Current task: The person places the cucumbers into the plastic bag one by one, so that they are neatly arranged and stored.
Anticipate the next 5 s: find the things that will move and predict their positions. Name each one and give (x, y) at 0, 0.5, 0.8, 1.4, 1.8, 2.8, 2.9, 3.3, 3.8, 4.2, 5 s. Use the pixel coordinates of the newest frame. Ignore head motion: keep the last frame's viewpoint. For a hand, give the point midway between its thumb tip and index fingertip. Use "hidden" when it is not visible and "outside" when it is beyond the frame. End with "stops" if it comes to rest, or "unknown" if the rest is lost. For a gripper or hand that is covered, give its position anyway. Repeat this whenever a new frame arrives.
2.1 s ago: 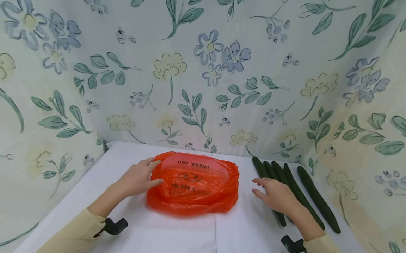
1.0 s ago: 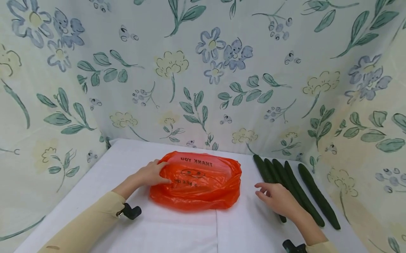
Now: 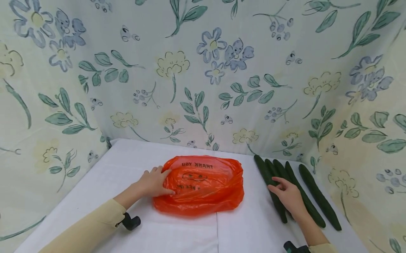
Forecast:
green cucumber: (271, 188) (271, 188) (271, 188) (270, 188) (270, 188) (268, 188) (268, 188) (268, 188) (270, 186) (269, 182) (263, 176)
right hand: (274, 183) (279, 187) (279, 189) (279, 193) (278, 195) (276, 196) (276, 196) (275, 195) (278, 192) (278, 189) (268, 178)

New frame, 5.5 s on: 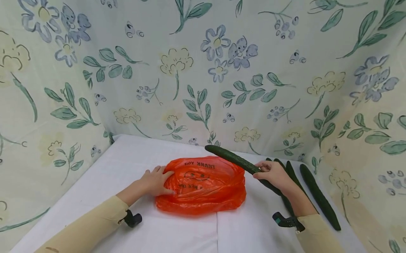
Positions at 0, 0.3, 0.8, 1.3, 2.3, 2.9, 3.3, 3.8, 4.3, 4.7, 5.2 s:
green cucumber: (251, 169) (236, 166) (221, 169) (213, 167) (210, 172) stops
right hand: (257, 172) (247, 173) (233, 174) (224, 171) (221, 177) (228, 182) (234, 183) (237, 183) (234, 173) (231, 173) (237, 181)

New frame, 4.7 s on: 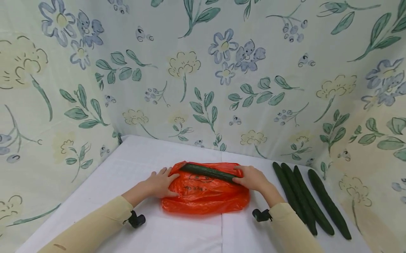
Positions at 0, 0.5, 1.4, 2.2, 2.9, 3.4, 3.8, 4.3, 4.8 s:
right hand: (236, 175) (243, 184) (244, 181) (258, 172) (279, 174) (292, 179) (303, 184) (308, 192) (310, 199)

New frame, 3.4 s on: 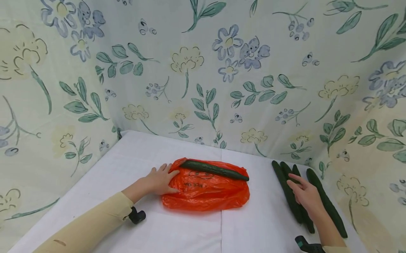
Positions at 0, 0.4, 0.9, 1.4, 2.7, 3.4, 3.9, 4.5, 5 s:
green cucumber: (288, 191) (288, 191) (288, 191) (288, 191) (288, 191) (286, 191) (281, 190) (276, 188) (272, 188)
right hand: (292, 178) (303, 183) (308, 191) (309, 198) (307, 201) (295, 199) (291, 194) (284, 193) (281, 194)

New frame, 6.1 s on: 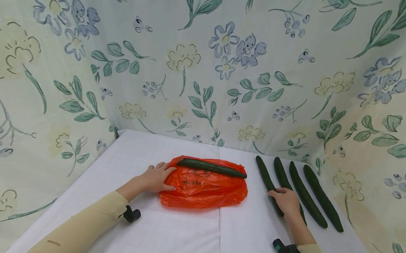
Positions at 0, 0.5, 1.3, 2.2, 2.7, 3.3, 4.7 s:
green cucumber: (268, 185) (271, 185) (267, 177) (247, 170) (232, 171) (215, 171) (208, 173)
right hand: (278, 192) (280, 190) (276, 184) (257, 176) (244, 176) (227, 175) (219, 176)

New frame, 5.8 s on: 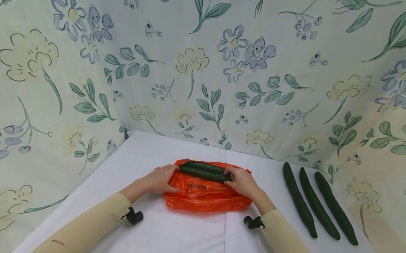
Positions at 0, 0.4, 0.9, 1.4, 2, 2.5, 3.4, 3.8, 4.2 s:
right hand: (227, 180) (230, 188) (233, 193) (242, 195) (247, 196) (253, 195) (255, 185) (254, 184) (249, 178)

